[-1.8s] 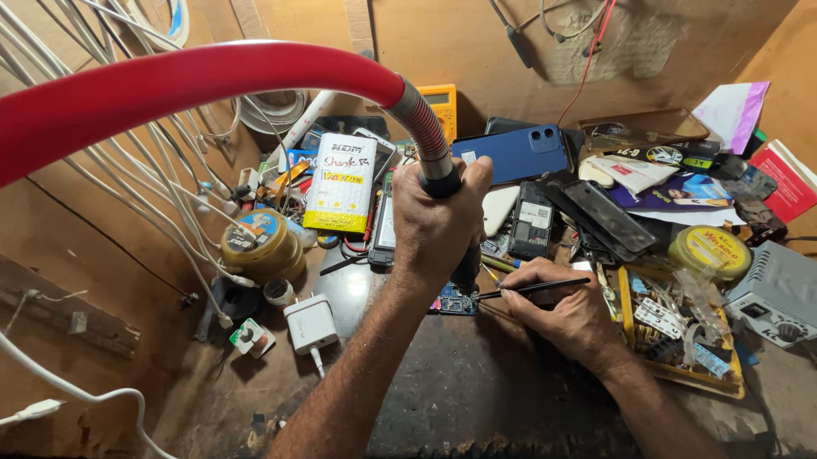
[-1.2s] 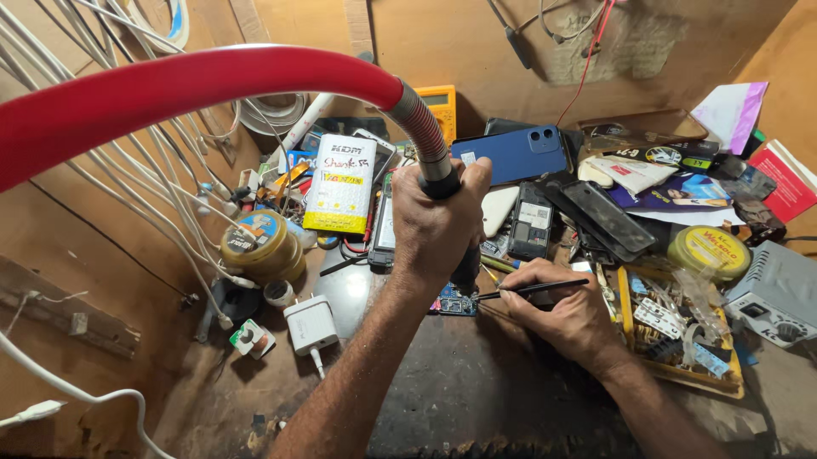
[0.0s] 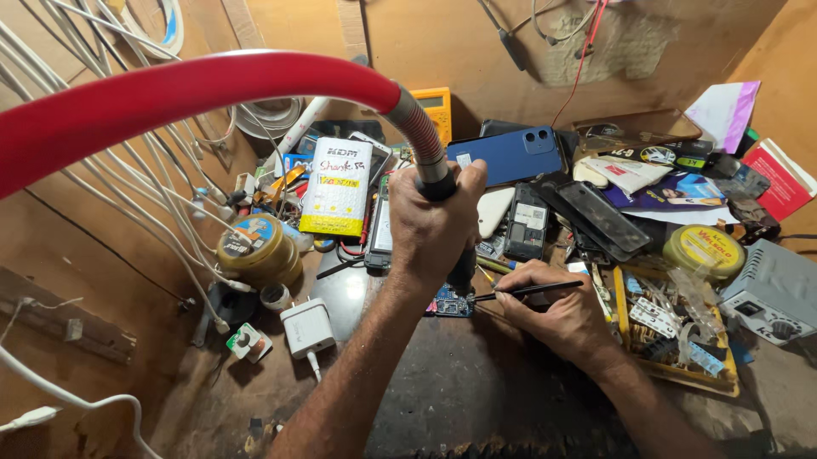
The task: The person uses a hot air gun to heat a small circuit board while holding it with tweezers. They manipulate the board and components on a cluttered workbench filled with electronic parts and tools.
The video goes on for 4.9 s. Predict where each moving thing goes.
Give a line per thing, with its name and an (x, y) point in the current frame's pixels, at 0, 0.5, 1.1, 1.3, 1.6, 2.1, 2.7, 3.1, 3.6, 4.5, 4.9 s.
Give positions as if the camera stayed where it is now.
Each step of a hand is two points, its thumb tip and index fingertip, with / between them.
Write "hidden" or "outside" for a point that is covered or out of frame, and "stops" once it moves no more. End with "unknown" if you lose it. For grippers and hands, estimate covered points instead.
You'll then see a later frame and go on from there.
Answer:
hot air gun with red hose: (437, 186) (437, 190) (433, 188) (430, 187) (430, 186) (431, 188) (428, 187) (432, 187) (375, 195) (318, 200) (299, 197)
black tweezers: (527, 289) (527, 290) (529, 289) (529, 288) (529, 288) (529, 289) (532, 286) (535, 285) (545, 260) hidden hidden
small blue circuit board: (443, 303) (443, 303) (443, 303) (443, 303) (443, 303) (443, 303) (443, 303) (443, 303) (443, 303) (405, 311) (434, 318)
left hand: (482, 164)/(472, 210) (482, 167)/(474, 209) (478, 164)/(470, 204) (477, 165)/(468, 203) (477, 164)/(467, 201) (476, 165)/(467, 204) (475, 165)/(464, 204) (478, 164)/(469, 203) (432, 157)/(431, 206) (373, 166)/(361, 208) (358, 163)/(352, 203)
right hand: (502, 301)/(502, 292) (502, 301)/(502, 291) (501, 301)/(502, 292) (503, 300)/(503, 291) (503, 300)/(502, 291) (503, 300)/(503, 291) (507, 297)/(506, 289) (509, 294)/(509, 286) (525, 258)/(512, 273) (403, 316)/(405, 270) (455, 307)/(456, 282)

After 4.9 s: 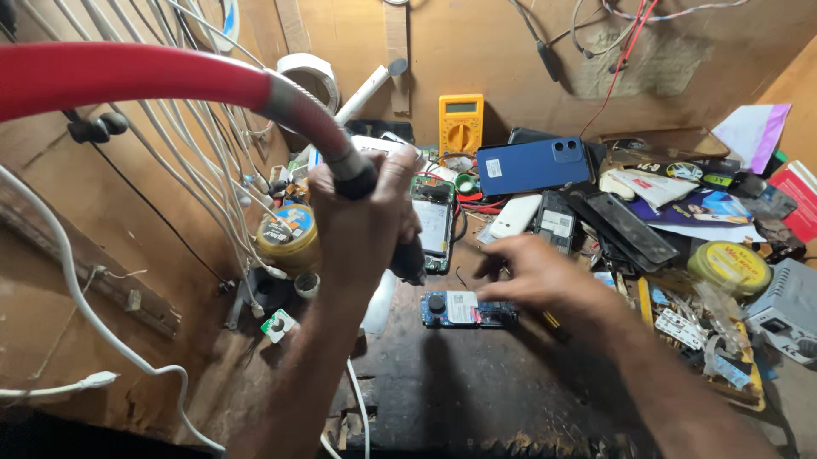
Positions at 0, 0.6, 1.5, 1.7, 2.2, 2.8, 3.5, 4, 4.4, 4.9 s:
hot air gun with red hose: (355, 180) (310, 173) (347, 175) (343, 176) (343, 177) (360, 180) (361, 167) (383, 172) (424, 164) (456, 158)
black tweezers: hidden hidden (560, 246) (549, 267) (501, 300) (495, 283) (599, 289) (518, 316) (585, 285) (604, 290)
small blue circuit board: (465, 309) (457, 306) (481, 293) (481, 293) (482, 307) (492, 293) (501, 293) (506, 304) (513, 302) (513, 302)
left hand: (412, 150)/(404, 187) (367, 139)/(364, 167) (397, 145)/(390, 175) (396, 146)/(392, 174) (393, 147)/(390, 171) (411, 150)/(401, 190) (415, 133)/(402, 171) (436, 143)/(427, 182) (473, 136)/(467, 179) (505, 133)/(499, 172)
right hand: (485, 299)/(485, 276) (455, 324)/(455, 284) (519, 287)/(542, 287) (537, 299)/(558, 296) (498, 328)/(469, 284) (481, 307)/(489, 271) (560, 310)/(586, 288) (493, 327)/(520, 297) (554, 288)/(562, 286) (598, 275)/(579, 280)

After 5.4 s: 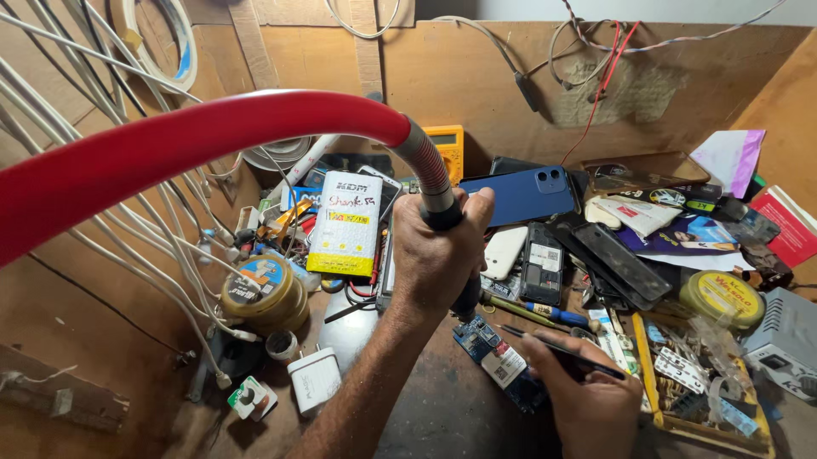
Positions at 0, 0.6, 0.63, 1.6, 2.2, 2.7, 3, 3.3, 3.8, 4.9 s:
hot air gun with red hose: (442, 214) (452, 212) (453, 212) (452, 214) (443, 213) (417, 211) (406, 210) (406, 211) (406, 205) (419, 185)
black tweezers: (564, 353) (538, 350) (539, 350) (528, 358) (589, 373) (578, 349) (526, 355) (508, 340) (564, 328) (512, 334)
left hand: (488, 191)/(479, 235) (497, 192)/(485, 238) (498, 192)/(486, 238) (496, 196)/(482, 239) (490, 194)/(479, 242) (471, 186)/(462, 230) (462, 187)/(454, 229) (461, 188)/(453, 226) (461, 182)/(452, 224) (470, 167)/(462, 208)
right hand: (532, 343)/(539, 333) (513, 349)/(521, 330) (513, 349)/(522, 331) (505, 353)/(511, 343) (554, 353)/(559, 338) (554, 336)/(549, 357) (501, 375)/(531, 346) (487, 375)/(517, 334) (567, 302)/(541, 310) (490, 333)/(492, 320)

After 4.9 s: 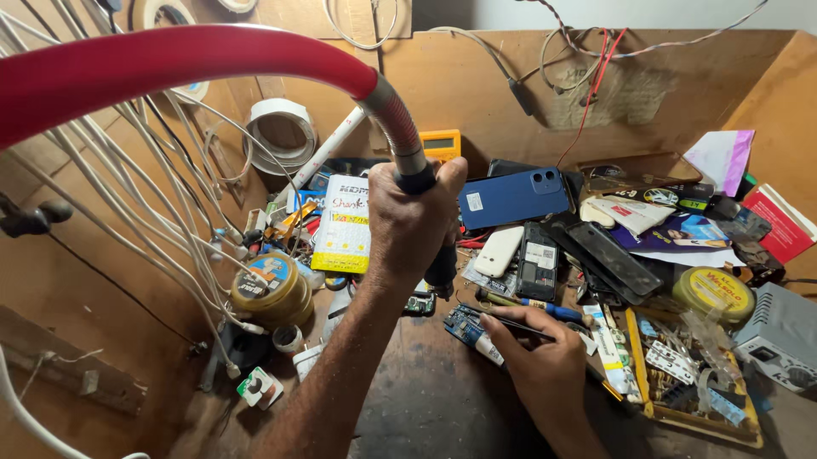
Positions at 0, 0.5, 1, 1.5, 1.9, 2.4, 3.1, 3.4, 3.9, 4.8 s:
hot air gun with red hose: (415, 179) (414, 185) (436, 193) (437, 198) stops
black tweezers: (508, 323) (522, 322) (523, 333) (519, 339) stops
left hand: (462, 161)/(455, 199) (461, 167)/(456, 201) (478, 177)/(473, 217) (477, 183)/(472, 221) stops
right hand: (486, 321)/(489, 310) (494, 320)/(496, 311) (503, 331)/(508, 323) (498, 336)/(504, 326) stops

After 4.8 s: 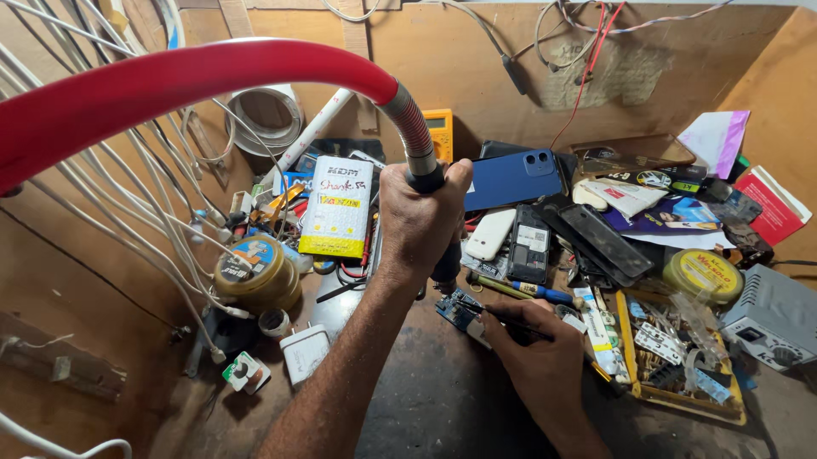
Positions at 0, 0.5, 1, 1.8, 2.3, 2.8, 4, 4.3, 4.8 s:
hot air gun with red hose: (425, 179) (424, 180) (424, 179) (419, 171) (417, 169) (414, 174) (467, 172) stops
black tweezers: (506, 320) (506, 321) (504, 320) (535, 305) (523, 306) (497, 342) (565, 326) (556, 327) (545, 333)
small blue circuit board: (471, 323) (471, 323) (471, 323) (471, 323) (471, 323) (460, 340) (455, 325) stops
left hand: (467, 163)/(463, 200) (467, 165)/(464, 199) (466, 164)/(463, 199) (464, 155)/(460, 195) (464, 153)/(457, 193) (462, 156)/(456, 195) (510, 160)/(498, 204) stops
right hand: (486, 319)/(491, 305) (483, 321)/(491, 307) (485, 319)/(489, 308) (520, 296)/(520, 292) (511, 296)/(527, 316) (462, 353)/(488, 350) (545, 314)/(547, 317) (536, 320)/(537, 309) (527, 328)/(528, 321)

